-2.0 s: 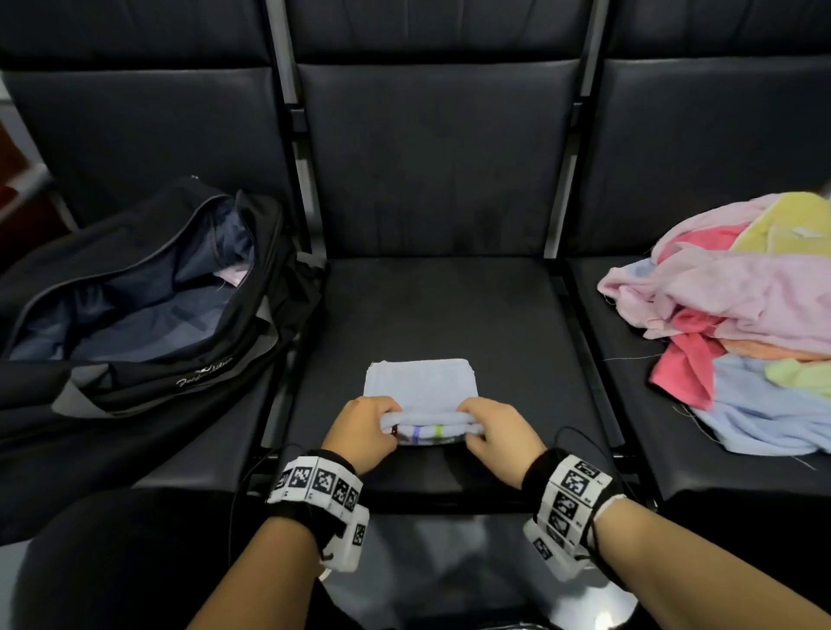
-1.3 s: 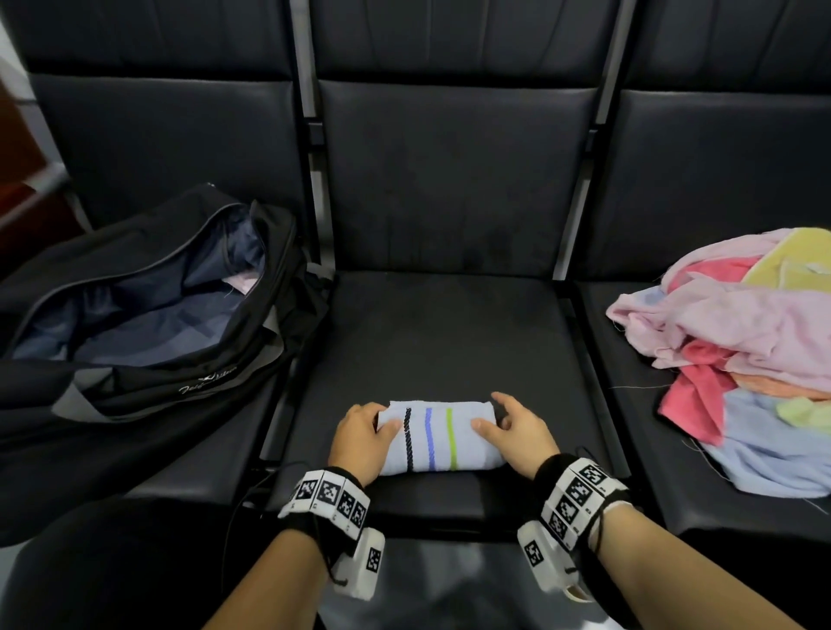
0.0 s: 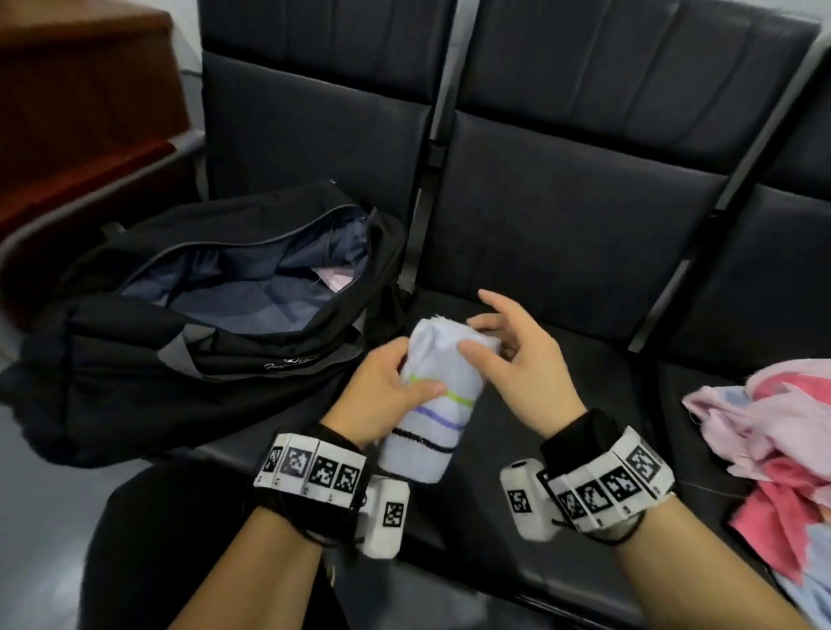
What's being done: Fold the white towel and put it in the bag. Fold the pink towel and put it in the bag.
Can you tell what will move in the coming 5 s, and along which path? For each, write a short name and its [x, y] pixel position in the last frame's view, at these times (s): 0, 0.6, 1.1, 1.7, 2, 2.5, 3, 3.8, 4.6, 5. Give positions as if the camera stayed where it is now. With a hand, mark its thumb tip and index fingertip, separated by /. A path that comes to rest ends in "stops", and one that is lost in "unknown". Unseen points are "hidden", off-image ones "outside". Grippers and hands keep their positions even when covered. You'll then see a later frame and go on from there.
white striped towel: [438, 400] [294, 293] [303, 280] [309, 286] [298, 289] stops
light pink towel: [773, 429] [773, 429] [773, 429] [773, 429] [773, 429] [773, 429] [782, 465] [608, 463] [508, 458] [532, 437]
left hand: [443, 385]/[433, 361] [282, 285]/[289, 290] [292, 278]/[289, 269] [297, 279]/[286, 278] [363, 264]/[375, 245] [673, 399]/[697, 399] [723, 435]/[749, 437] [696, 447]/[705, 451] [580, 432]/[595, 442] [523, 445]/[514, 451]
right hand: [461, 346]/[475, 295] [307, 290]/[309, 271] [317, 273]/[312, 265] [327, 290]/[324, 279] [427, 294]/[415, 281] [761, 453]/[749, 425] [819, 466]/[811, 458] [778, 424]/[798, 430] [587, 446]/[592, 448] [666, 410]/[668, 420]

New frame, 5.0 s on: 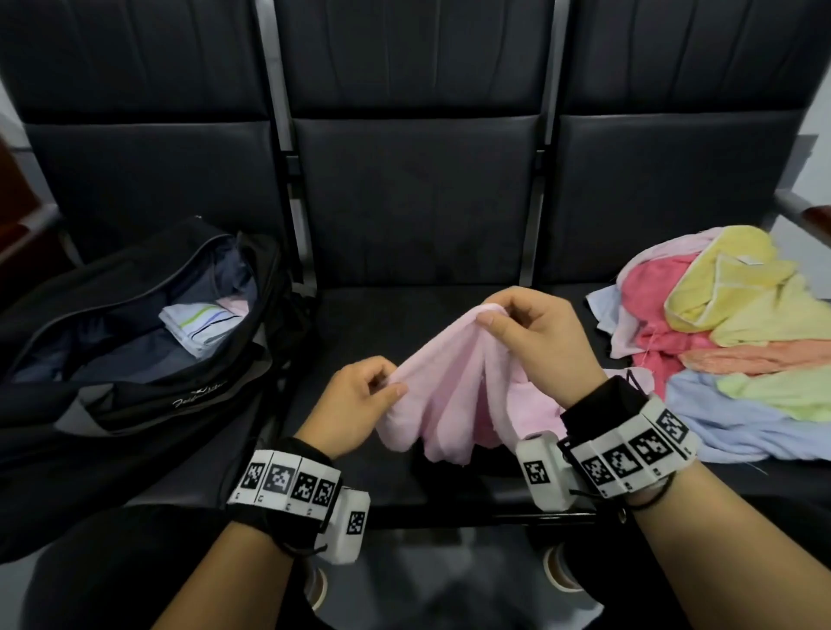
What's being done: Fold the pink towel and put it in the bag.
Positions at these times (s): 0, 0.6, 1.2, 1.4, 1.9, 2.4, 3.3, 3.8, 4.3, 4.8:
light pink towel: [461, 387] [377, 386] [450, 419] [432, 406] [398, 399] [424, 403] [414, 433] [416, 442] [407, 429] [374, 388]
left hand: [402, 386]/[394, 394] [211, 304]/[221, 305] [443, 369]/[446, 371] [400, 357]/[410, 358] [296, 314]/[308, 310] [404, 333]/[422, 309] [408, 372]/[409, 357] [418, 371]/[437, 361] [389, 354]/[407, 341] [321, 312]/[339, 295]
right hand: [481, 314]/[481, 321] [480, 377]/[487, 387] [436, 360]/[434, 371] [452, 391]/[456, 397] [518, 360]/[514, 371] [480, 353]/[460, 348] [440, 377]/[441, 383] [418, 373]/[430, 373] [440, 407]/[451, 409] [486, 430]/[492, 429]

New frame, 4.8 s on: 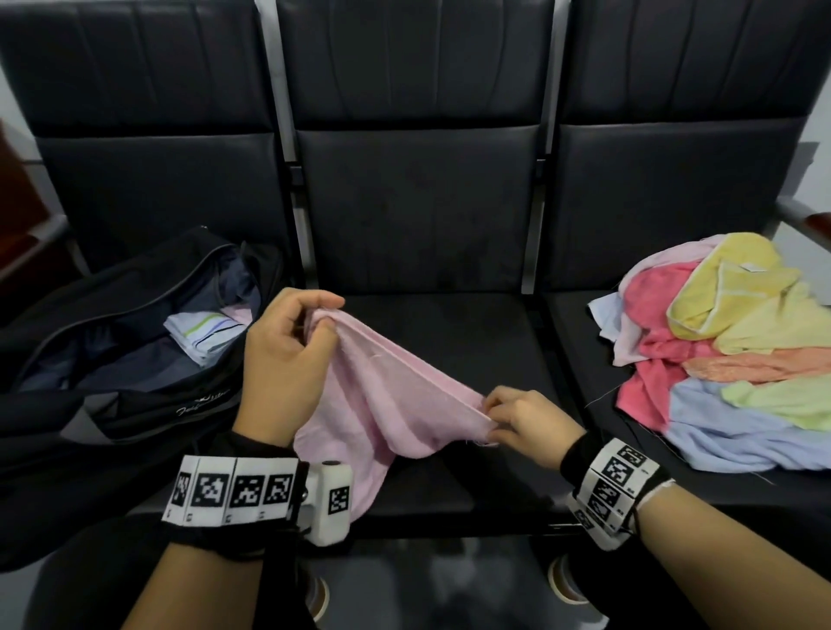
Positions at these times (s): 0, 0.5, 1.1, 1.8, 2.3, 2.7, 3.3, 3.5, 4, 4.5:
light pink towel: [377, 396] [359, 382] [399, 343] [410, 270] [424, 433] [432, 442] [430, 434] [430, 434] [445, 434] [401, 436]
left hand: [322, 322]/[340, 305] [248, 296]/[263, 271] [203, 275]/[216, 248] [237, 218]/[251, 201] [291, 423]/[303, 419] [314, 405]/[327, 394] [326, 436]/[334, 420] [327, 442]/[339, 428] [361, 430]/[376, 425] [374, 440]/[366, 412]
right hand: [488, 439]/[494, 438] [508, 349]/[514, 349] [577, 250]/[581, 243] [571, 185]/[572, 180] [542, 403]/[542, 405] [536, 391]/[539, 389] [524, 420]/[532, 417] [517, 429]/[536, 436] [508, 397]/[502, 387] [406, 438]/[403, 412]

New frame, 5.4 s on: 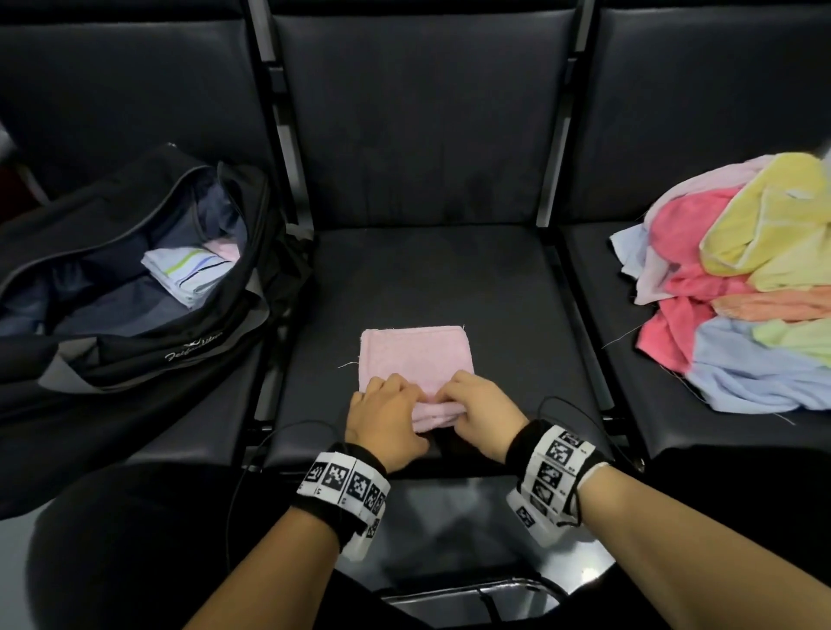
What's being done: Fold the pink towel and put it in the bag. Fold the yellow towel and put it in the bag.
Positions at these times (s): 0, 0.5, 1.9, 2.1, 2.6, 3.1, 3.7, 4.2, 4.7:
light pink towel: [415, 370] [417, 368] [426, 375] [402, 373] [270, 310] [140, 290] [160, 312] [138, 302] [138, 302]
left hand: [425, 433]/[426, 399] [395, 405]/[408, 395] [392, 379]/[384, 337] [404, 380]/[393, 317] [237, 293]/[231, 282] [107, 280]/[105, 281] [138, 317]/[115, 310] [162, 266]/[169, 247] [544, 234]/[560, 226]
right hand: [452, 414]/[434, 407] [470, 409]/[453, 396] [444, 355]/[465, 349] [404, 351]/[420, 330] [265, 293]/[277, 268] [145, 285]/[153, 273] [179, 309]/[177, 295] [257, 258]/[239, 247] [637, 255]/[626, 237]

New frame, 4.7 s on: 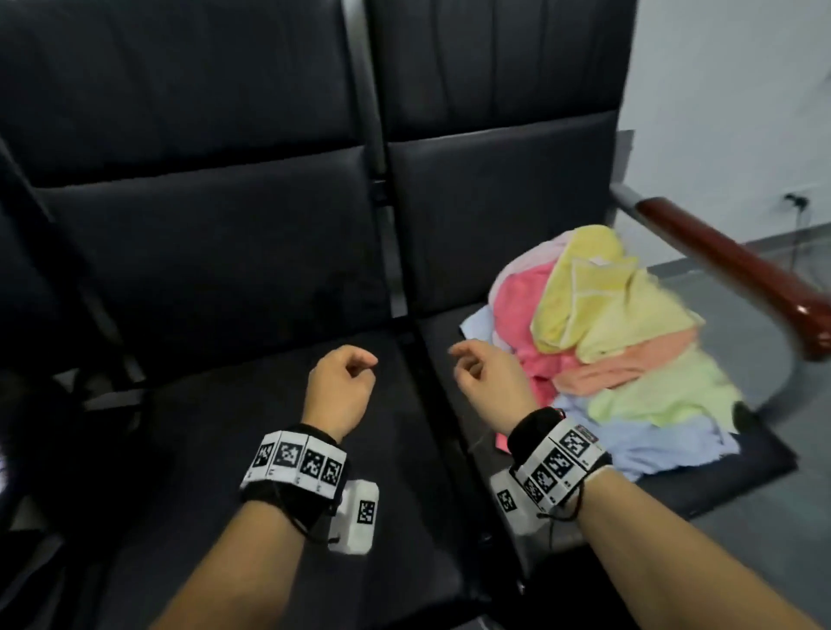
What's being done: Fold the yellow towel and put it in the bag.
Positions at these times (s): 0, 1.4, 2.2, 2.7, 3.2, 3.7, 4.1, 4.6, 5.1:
yellow towel with white trim: [580, 283] [535, 437] outside outside outside outside outside outside [155, 619]
left hand: [367, 370]/[378, 362] [403, 469]/[408, 457] outside [114, 596]/[124, 593] outside [208, 555]/[239, 514] [204, 558]/[212, 569] [37, 554]/[44, 564] [41, 507]/[58, 474]
right hand: [458, 373]/[446, 357] [400, 469]/[385, 469] [257, 551]/[228, 582] [316, 473]/[272, 493] [375, 415]/[350, 399] [240, 543]/[202, 569] [288, 539]/[252, 548] [343, 506]/[355, 507] [309, 507]/[288, 489]

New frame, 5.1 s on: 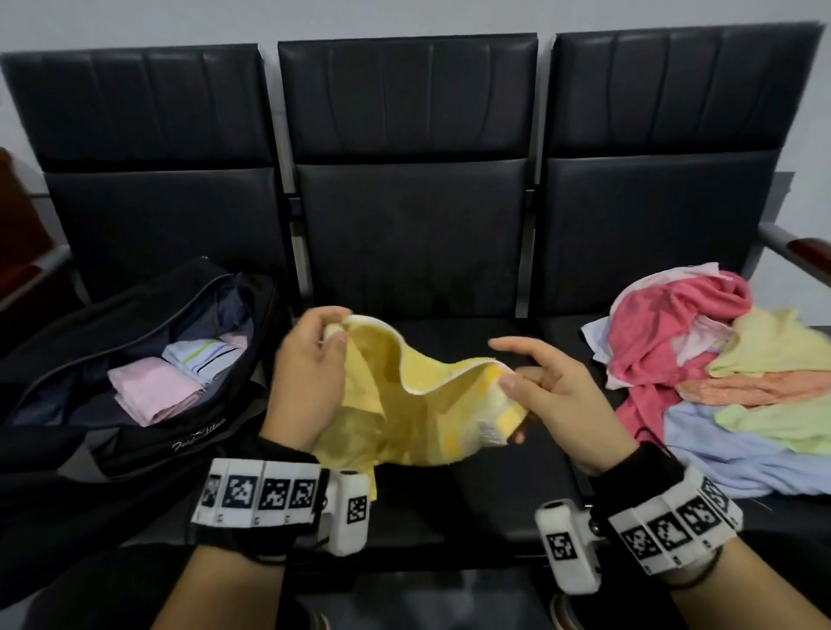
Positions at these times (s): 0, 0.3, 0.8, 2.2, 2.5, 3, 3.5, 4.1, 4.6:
yellow towel with white trim: [409, 405] [419, 446] [425, 474] [420, 485] [391, 455] [353, 427] [379, 374] [392, 410] [416, 332]
left hand: [339, 330]/[352, 313] [405, 378]/[412, 351] [413, 401]/[421, 378] [419, 424]/[430, 411] [372, 382]/[384, 375] [259, 335]/[269, 321] [205, 311]/[218, 295] [260, 311]/[269, 303] [268, 324]/[274, 315]
right hand: [503, 375]/[491, 358] [458, 421]/[433, 410] [429, 420]/[424, 423] [413, 414]/[420, 421] [439, 446]/[444, 445] [486, 444]/[497, 436] [530, 324]/[534, 323] [539, 281]/[538, 280] [561, 312]/[564, 311]

